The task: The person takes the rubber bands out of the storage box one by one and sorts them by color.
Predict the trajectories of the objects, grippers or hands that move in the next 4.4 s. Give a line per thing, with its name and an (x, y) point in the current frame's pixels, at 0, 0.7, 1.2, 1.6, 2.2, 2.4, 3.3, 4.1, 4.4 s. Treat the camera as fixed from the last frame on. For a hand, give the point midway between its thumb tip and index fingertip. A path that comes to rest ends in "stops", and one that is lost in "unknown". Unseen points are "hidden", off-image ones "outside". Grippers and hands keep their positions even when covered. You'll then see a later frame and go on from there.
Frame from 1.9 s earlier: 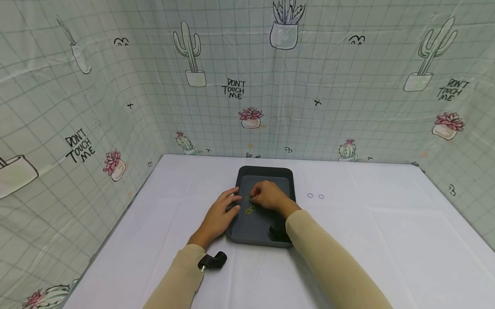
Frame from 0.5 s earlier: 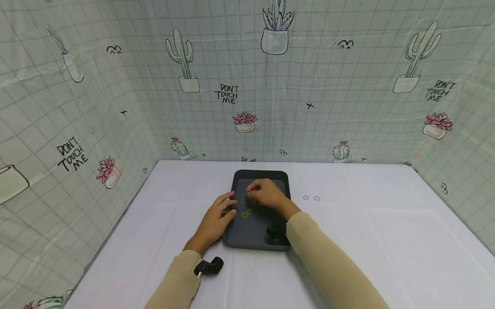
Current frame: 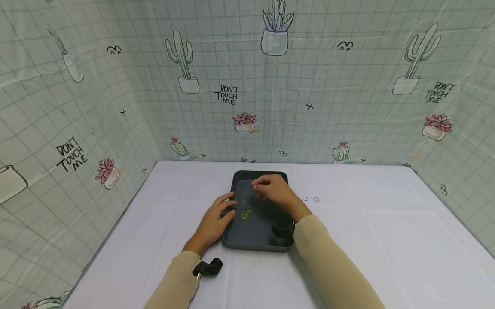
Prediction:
blue rubber band: (252, 187) (264, 188) (277, 187) (286, 188) (298, 188) (301, 187) (323, 191) (328, 198) (328, 199)
right hand: (254, 185) (266, 186) (279, 185) (289, 184) (298, 186) (301, 184) (323, 187) (329, 194) (329, 195)

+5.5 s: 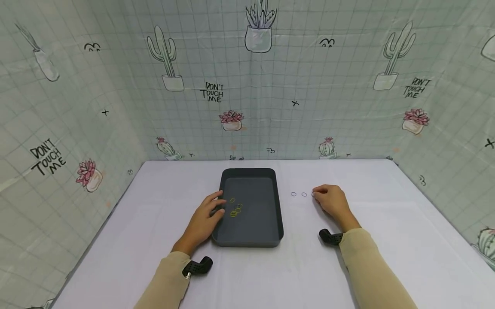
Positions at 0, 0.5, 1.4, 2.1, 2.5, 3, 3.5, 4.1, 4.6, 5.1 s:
right hand: (314, 192) (315, 190) (311, 184) (300, 182) (283, 181) (271, 176) (259, 174) (245, 186) (238, 200) (237, 204)

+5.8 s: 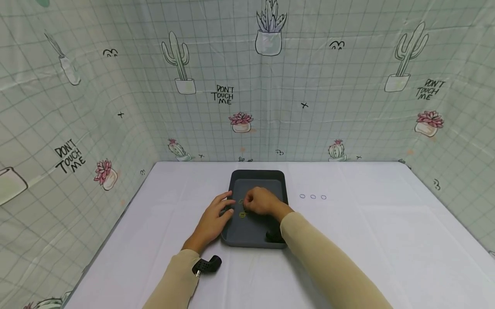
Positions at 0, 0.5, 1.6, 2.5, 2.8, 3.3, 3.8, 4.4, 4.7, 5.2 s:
blue rubber band: (245, 207) (248, 199) (250, 190) (274, 185) (279, 187) (287, 187) (304, 187) (328, 187) (333, 191) (332, 195)
right hand: (247, 205) (250, 196) (253, 188) (275, 183) (279, 186) (289, 185) (306, 183) (328, 183) (334, 188) (333, 192)

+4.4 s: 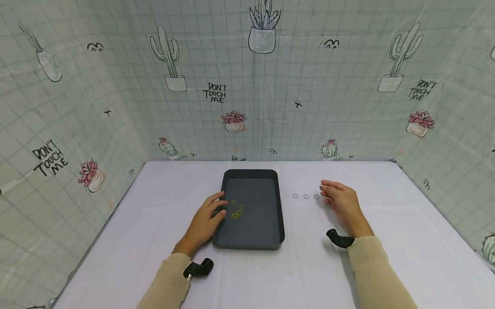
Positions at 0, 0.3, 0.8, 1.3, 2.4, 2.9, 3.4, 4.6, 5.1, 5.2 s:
blue rubber band: (321, 188) (326, 192) (325, 195) stops
right hand: (321, 183) (327, 188) (326, 192) (325, 193) (324, 195) (326, 194) stops

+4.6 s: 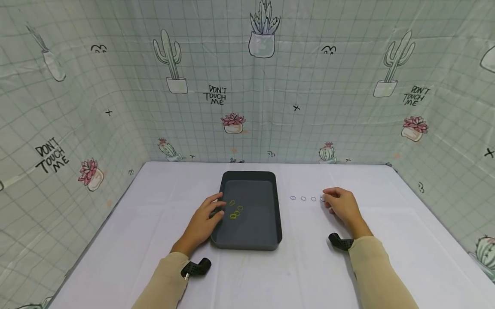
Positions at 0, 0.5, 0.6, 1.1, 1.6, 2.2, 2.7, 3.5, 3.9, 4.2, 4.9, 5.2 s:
right hand: (324, 193) (324, 193) (323, 193) (322, 192) (314, 190) (300, 193) (284, 194) (257, 189) (250, 193) (246, 195) (242, 203) (242, 204)

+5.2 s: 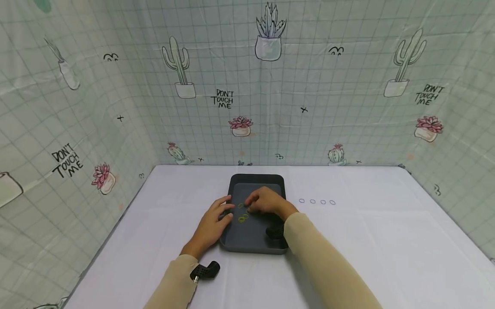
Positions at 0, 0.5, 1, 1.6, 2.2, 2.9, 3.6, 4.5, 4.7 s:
yellow rubber band: (248, 211) (248, 210) (250, 206) (254, 198) (273, 191) (292, 193) (298, 202) (301, 208) (301, 209)
right hand: (249, 206) (250, 210) (251, 204) (255, 193) (274, 187) (293, 190) (300, 197) (302, 205) (302, 206)

